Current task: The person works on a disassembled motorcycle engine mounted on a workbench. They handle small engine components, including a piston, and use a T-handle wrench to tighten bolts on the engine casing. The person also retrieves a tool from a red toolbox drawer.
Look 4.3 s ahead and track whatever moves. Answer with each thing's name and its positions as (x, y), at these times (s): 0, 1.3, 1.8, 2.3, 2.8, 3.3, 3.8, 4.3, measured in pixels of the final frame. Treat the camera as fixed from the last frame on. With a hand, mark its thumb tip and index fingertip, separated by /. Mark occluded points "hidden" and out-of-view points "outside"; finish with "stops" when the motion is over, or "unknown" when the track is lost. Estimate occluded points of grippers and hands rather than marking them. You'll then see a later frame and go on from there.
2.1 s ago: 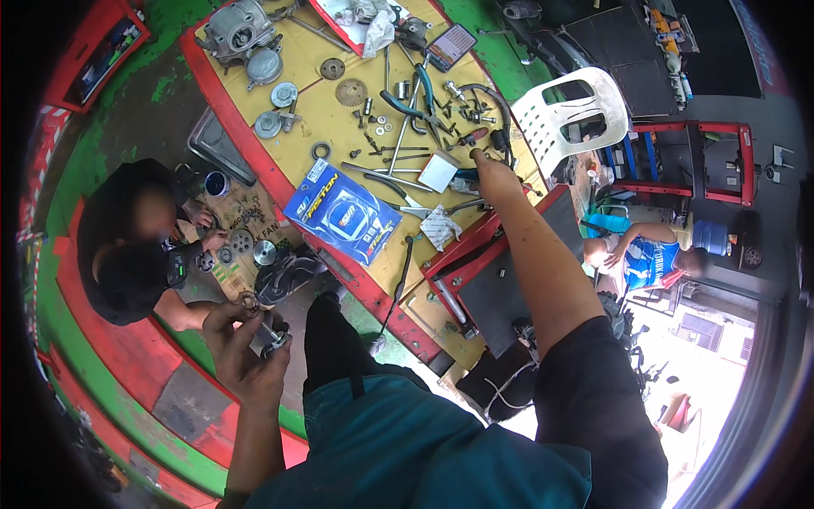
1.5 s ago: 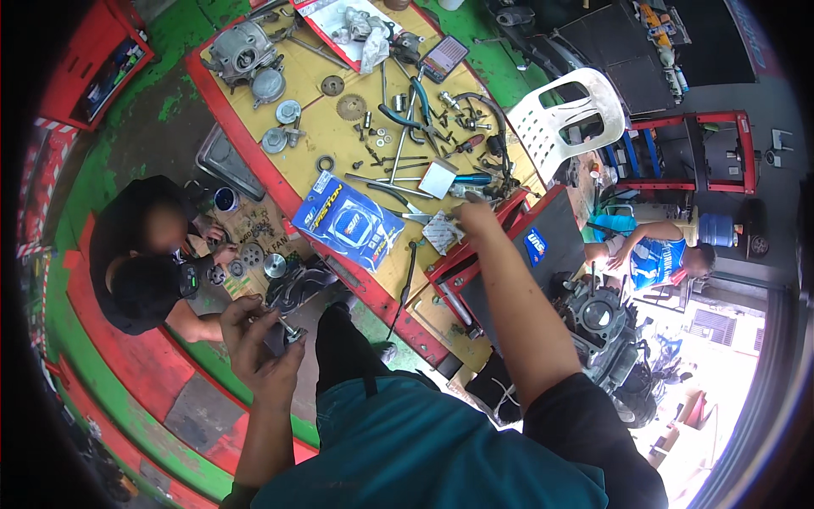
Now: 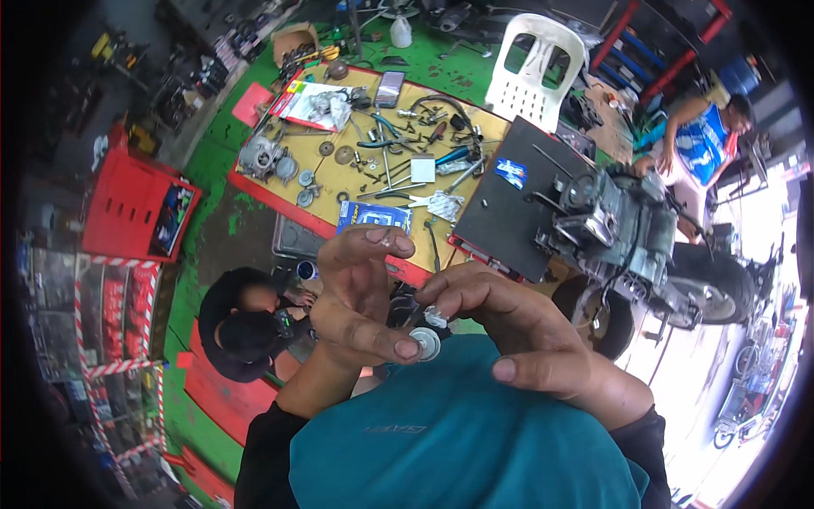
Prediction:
silver flanged bolt: (424, 342) (553, 427) (579, 403) (592, 373) (604, 364) (601, 364) (596, 363) (587, 364)
left hand: (426, 364)/(409, 360) (553, 413)/(561, 429) (570, 403)/(589, 397) (573, 369)/(611, 368) (572, 365)/(620, 357) (573, 367)/(621, 356) (565, 364)/(614, 358) (559, 365)/(603, 359)
right hand: (499, 378)/(437, 308) (577, 475)/(577, 420) (581, 466)/(609, 405) (581, 446)/(627, 400) (605, 465)/(629, 369) (566, 458)/(614, 390) (542, 436)/(599, 370) (552, 443)/(611, 368)

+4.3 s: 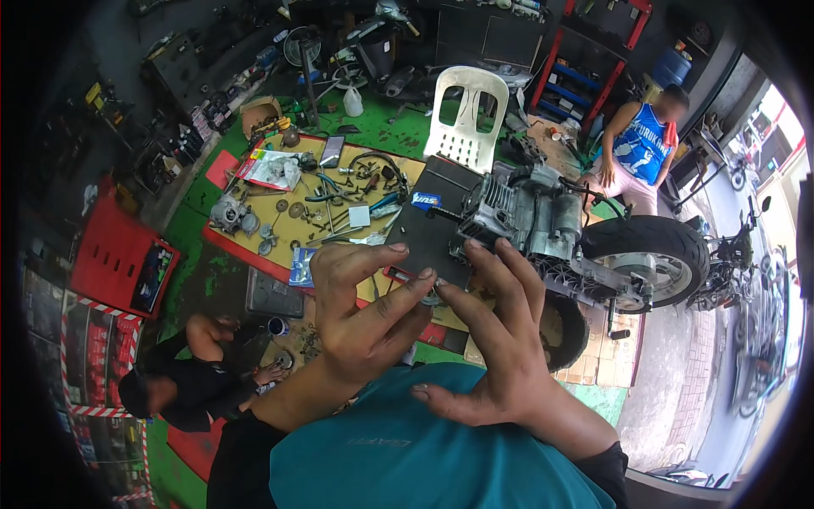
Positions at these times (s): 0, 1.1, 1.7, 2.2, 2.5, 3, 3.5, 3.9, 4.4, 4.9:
silver flanged bolt: (431, 295) (421, 278) (427, 276) (418, 316) (412, 312) (401, 301) (273, 262) (249, 313) (276, 358) (275, 338)
left hand: (416, 307)/(428, 277) (411, 290)/(415, 263) (420, 286)/(420, 263) (427, 320)/(415, 325) (414, 311)/(404, 316) (406, 300)/(394, 303) (280, 262)/(258, 252) (254, 318)/(238, 304) (278, 366)/(263, 356) (280, 341)/(266, 329)
right hand: (421, 382)/(447, 289) (450, 395)/(438, 275) (472, 395)/(458, 269) (550, 338)/(424, 287) (539, 353)/(418, 289) (439, 442)/(431, 308) (404, 324)/(406, 260) (341, 285)/(341, 270) (371, 292)/(380, 282) (361, 307)/(375, 296)

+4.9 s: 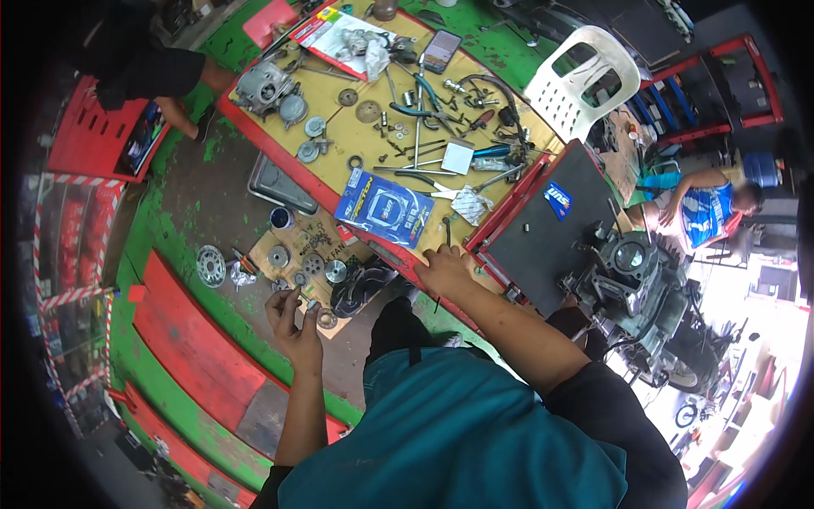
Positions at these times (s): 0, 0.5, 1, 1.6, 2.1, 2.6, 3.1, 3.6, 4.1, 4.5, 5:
silver flanged bolt: (310, 305) (320, 290) (356, 283) (368, 292) (408, 290) (345, 264) (404, 278) (522, 310) (586, 392) (592, 420) (605, 435)
long L-shaped hex key: hidden (510, 315) (510, 315) (510, 315) (510, 315) (491, 311) (490, 311) (641, 431) (654, 508) outside outside
left hand: (315, 309)/(300, 291) (328, 301)/(314, 280) (344, 294)/(337, 271) (380, 306)/(370, 275) (414, 308)/(411, 274) (348, 277)/(343, 248) (404, 293)/(406, 257) (512, 323)/(530, 289) (574, 403)/(598, 375) (577, 428)/(605, 411) (590, 440)/(620, 426)
right hand: (419, 270)/(435, 257) (415, 281)/(435, 261) (423, 291)/(436, 270) (423, 289)/(430, 292) (494, 301)/(483, 296) (485, 327)/(488, 321) (480, 310)/(482, 304) (575, 390)/(588, 388) (597, 467)/(593, 456) (572, 480)/(582, 476) (574, 476)/(578, 471)

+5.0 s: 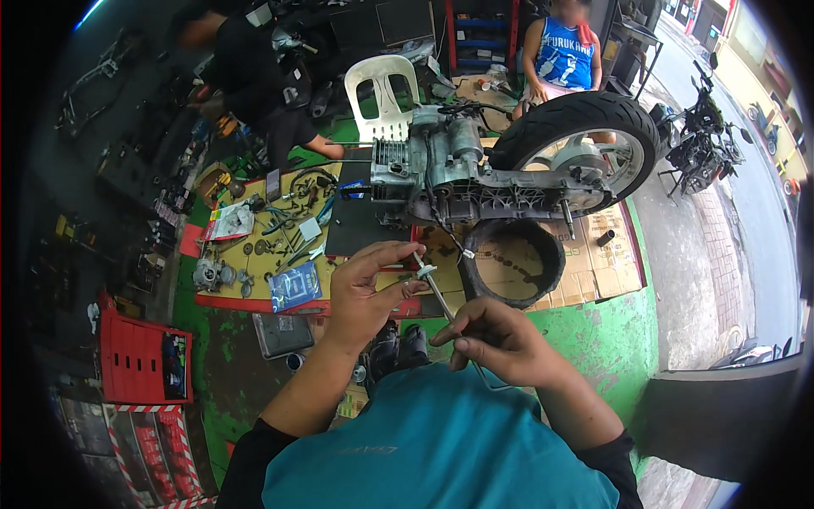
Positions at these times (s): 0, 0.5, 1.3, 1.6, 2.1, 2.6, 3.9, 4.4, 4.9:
silver flanged bolt: (425, 270) (447, 262) (544, 243) (538, 239) (535, 233) (522, 232) (508, 274) (497, 265) (477, 205)
long L-shaped hex key: (455, 326) (460, 290) (457, 265) (443, 250) (443, 233) (440, 238) (527, 275) (509, 269) (490, 239)
black curved cam chain guide: (340, 273) (340, 273) (340, 273) (347, 283) (307, 283) (323, 200) (323, 152) (336, 157) (334, 159)
left hand: (421, 289)/(414, 247) (437, 276)/(436, 226) (348, 294)/(346, 287) (364, 297)/(356, 301) (301, 314)/(299, 310) (304, 214)/(309, 212) (328, 160)/(332, 151) (351, 169)/(341, 150) (349, 169)/(338, 153)
right hand: (464, 341)/(447, 329) (466, 322)/(457, 300) (521, 292)/(526, 275) (512, 287)/(518, 270) (506, 278)/(512, 262) (497, 278)/(504, 262) (501, 306)/(504, 291) (485, 295)/(489, 281) (480, 256)/(481, 242)

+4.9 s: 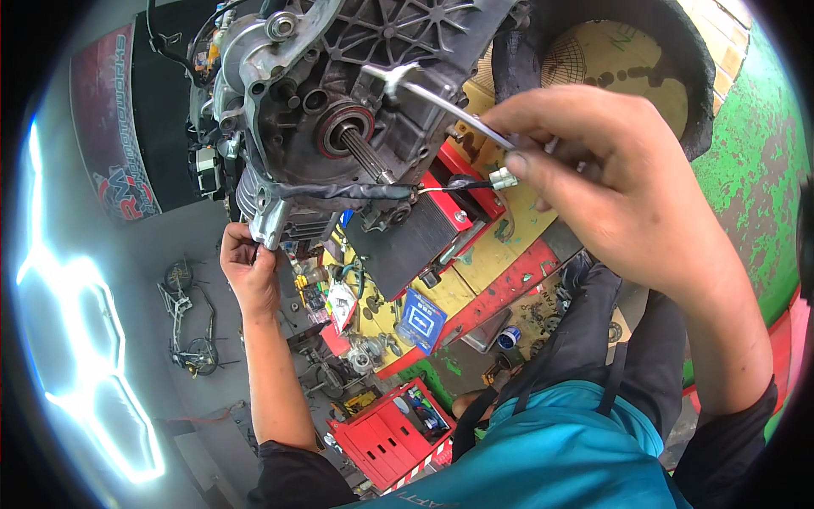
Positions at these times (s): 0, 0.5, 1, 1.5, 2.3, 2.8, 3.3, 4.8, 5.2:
silver flanged bolt: (394, 79) (342, 105) (330, 103) (320, 103) hidden hidden hidden hidden hidden
long L-shaped hex key: (481, 127) (403, 133) (387, 130) (362, 130) (372, 120) (421, 150) (471, 183) (470, 183) (451, 167)
black curved cam chain guide: (252, 251) (252, 251) (254, 249) (256, 246) (272, 237) (286, 233) (278, 231) (272, 233) (286, 234)
left hand: (265, 245)/(252, 236) (268, 243)/(252, 235) (272, 243)/(254, 234) (275, 242)/(259, 233) (285, 229)/(272, 221) (297, 229)/(283, 215) (283, 227)/(274, 215) (278, 225)/(269, 212) (290, 237)/(280, 216)
right hand: (534, 160)/(504, 127) (443, 149)/(433, 124) (424, 145)/(415, 124) (399, 144)/(403, 140) (382, 136)/(402, 122) (383, 124)/(417, 128) (377, 122)/(395, 123) stops

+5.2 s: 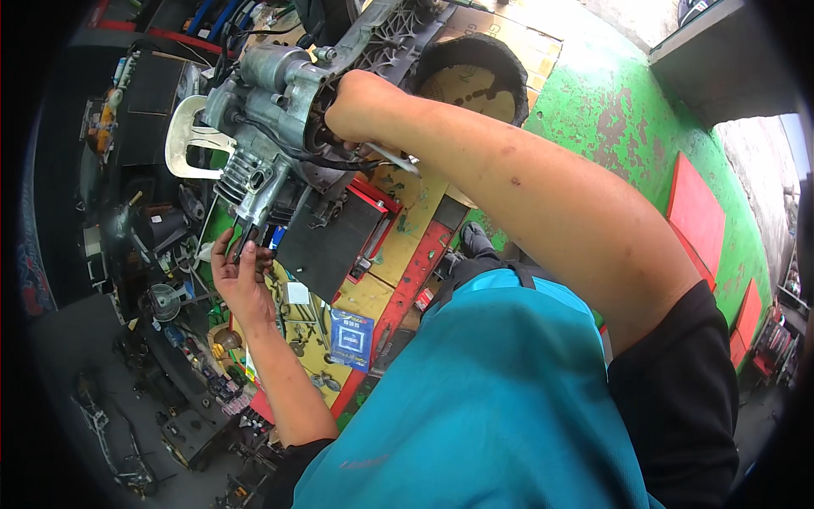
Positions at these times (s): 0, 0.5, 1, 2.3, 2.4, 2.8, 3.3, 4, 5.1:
long L-shaped hex key: (384, 154) hidden hidden (409, 156) (407, 154) (399, 137) (383, 98) (412, 143) (354, 143)
black curved cam chain guide: (240, 244) (234, 236) (234, 235) (263, 232) (264, 233) (257, 233) (241, 236) (225, 239) (226, 243)
left hand: (248, 244)/(232, 230) (227, 242)/(225, 226) (225, 241)/(225, 227) (265, 242)/(254, 223) (267, 243)/(255, 223) (258, 243)/(249, 223) (239, 246)/(235, 228) (231, 237)/(224, 225) (232, 227)/(232, 225)
right hand: (338, 125)/(343, 133) (345, 122)/(350, 122) (342, 119)/(348, 115) (367, 112)/(367, 103) (367, 109)/(365, 105) (344, 121)/(349, 109) (400, 120)/(403, 110) (435, 161)/(426, 147) (378, 158)/(372, 144)

